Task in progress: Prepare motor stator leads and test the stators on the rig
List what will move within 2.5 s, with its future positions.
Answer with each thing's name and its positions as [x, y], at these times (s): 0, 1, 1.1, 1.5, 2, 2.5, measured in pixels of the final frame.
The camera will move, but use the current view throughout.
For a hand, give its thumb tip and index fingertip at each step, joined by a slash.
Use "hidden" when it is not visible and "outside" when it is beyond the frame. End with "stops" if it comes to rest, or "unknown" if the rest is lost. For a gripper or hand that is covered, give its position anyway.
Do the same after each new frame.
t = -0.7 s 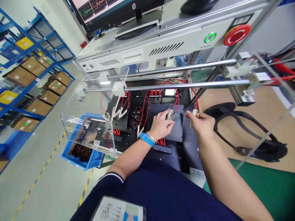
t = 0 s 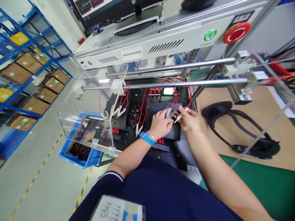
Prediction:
white test clip on red leads: [138, 130] [140, 129] [142, 129] [148, 123] [146, 122] [145, 121]
left hand: [172, 123]/[172, 123] [142, 133]/[138, 127] [145, 133]/[143, 130] [152, 114]/[151, 116] [150, 129]/[145, 115] [145, 111]/[143, 110]
right hand: [178, 104]/[183, 110] [159, 123]/[156, 125] [158, 123]/[156, 126] stops

